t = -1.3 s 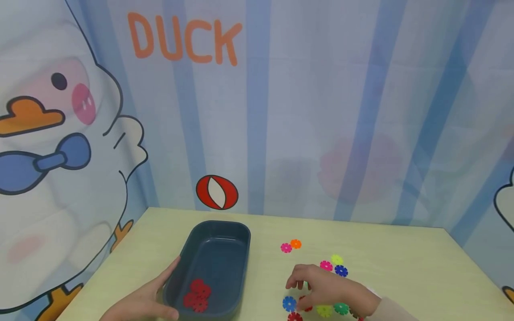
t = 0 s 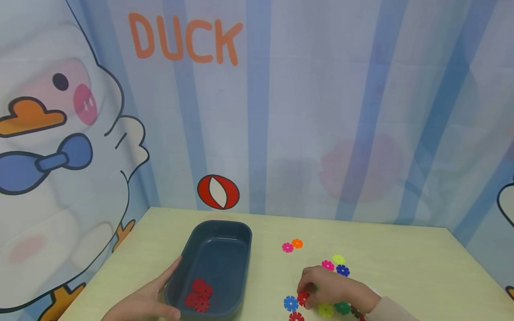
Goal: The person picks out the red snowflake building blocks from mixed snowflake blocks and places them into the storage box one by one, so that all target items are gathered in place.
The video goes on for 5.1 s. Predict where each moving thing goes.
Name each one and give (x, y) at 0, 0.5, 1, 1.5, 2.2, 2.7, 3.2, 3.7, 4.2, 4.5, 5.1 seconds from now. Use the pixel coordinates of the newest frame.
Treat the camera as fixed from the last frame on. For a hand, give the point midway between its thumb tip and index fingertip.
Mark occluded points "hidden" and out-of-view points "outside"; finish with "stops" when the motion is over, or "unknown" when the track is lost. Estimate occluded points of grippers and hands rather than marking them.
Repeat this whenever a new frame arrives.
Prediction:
red snowflake block: (304, 298) (303, 296) (298, 291) (263, 260) (218, 277) (210, 298) (211, 305) stops
right hand: (297, 290) (296, 289) (293, 280) (261, 251) (221, 265) (219, 278) (217, 287) (214, 284) (230, 268) (252, 270) (282, 295)

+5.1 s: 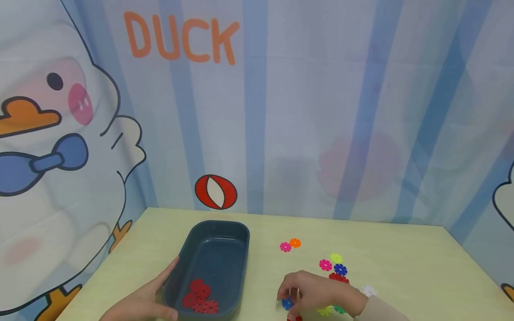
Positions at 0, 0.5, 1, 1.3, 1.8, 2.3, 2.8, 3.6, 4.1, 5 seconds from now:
red snowflake block: (296, 318) (296, 318) (296, 318) (294, 318) (294, 317) (290, 314) (257, 286) (214, 267) (208, 280) (209, 293)
right hand: (280, 295) (286, 302) (288, 305) (290, 306) (290, 307) (285, 301) (256, 278) (217, 259) (213, 268) (215, 278)

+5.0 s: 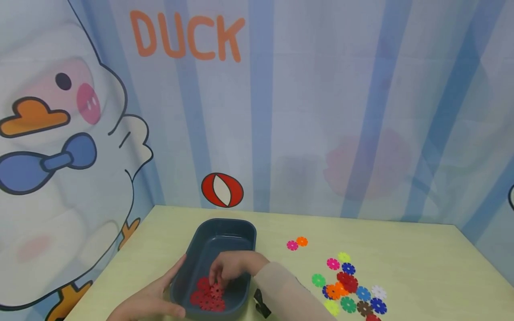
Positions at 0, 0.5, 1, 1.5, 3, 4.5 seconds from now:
red snowflake block: (343, 277) (343, 277) (343, 277) hidden (343, 277) (288, 258)
right hand: (221, 275) (218, 272) (231, 259) (277, 261) (332, 268) (281, 253)

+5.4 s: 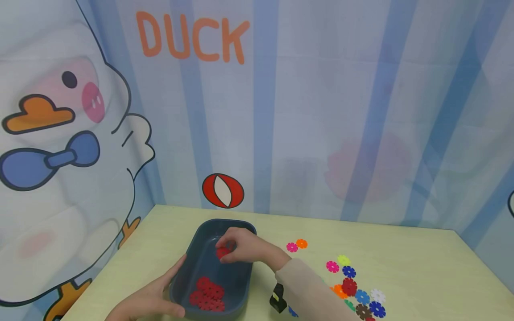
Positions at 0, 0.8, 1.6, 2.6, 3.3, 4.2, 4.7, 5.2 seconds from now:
red snowflake block: (223, 253) (211, 262) (210, 270) stops
right hand: (222, 247) (211, 256) (211, 263) (258, 256) (322, 272) (336, 280) stops

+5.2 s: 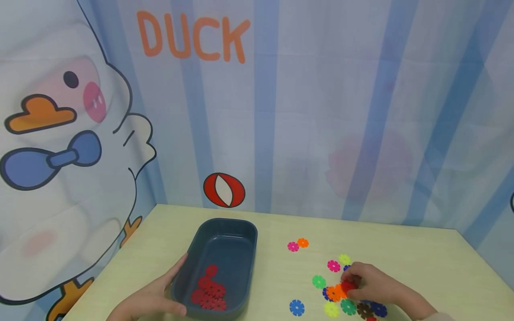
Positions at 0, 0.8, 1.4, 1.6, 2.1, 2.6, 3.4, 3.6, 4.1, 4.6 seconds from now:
red snowflake block: (348, 285) (314, 263) (266, 254) (250, 252) (226, 255) (217, 259) (214, 268) (214, 269) (213, 272) (215, 273)
right hand: (336, 280) (304, 259) (262, 251) (247, 249) (225, 250) (218, 253) (216, 265) (216, 266) (216, 267) (222, 260)

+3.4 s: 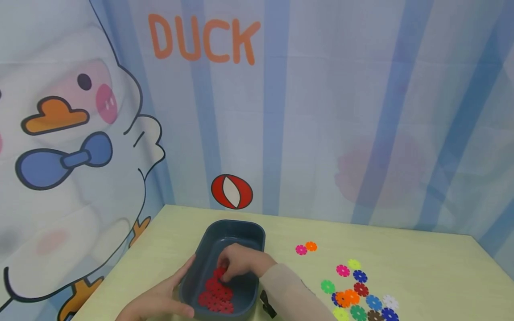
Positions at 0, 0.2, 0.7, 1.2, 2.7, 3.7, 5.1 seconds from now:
red snowflake block: hidden hidden hidden hidden hidden outside (361, 306)
right hand: (224, 267) (223, 268) (223, 269) (230, 262) (353, 306) (364, 316) (347, 290)

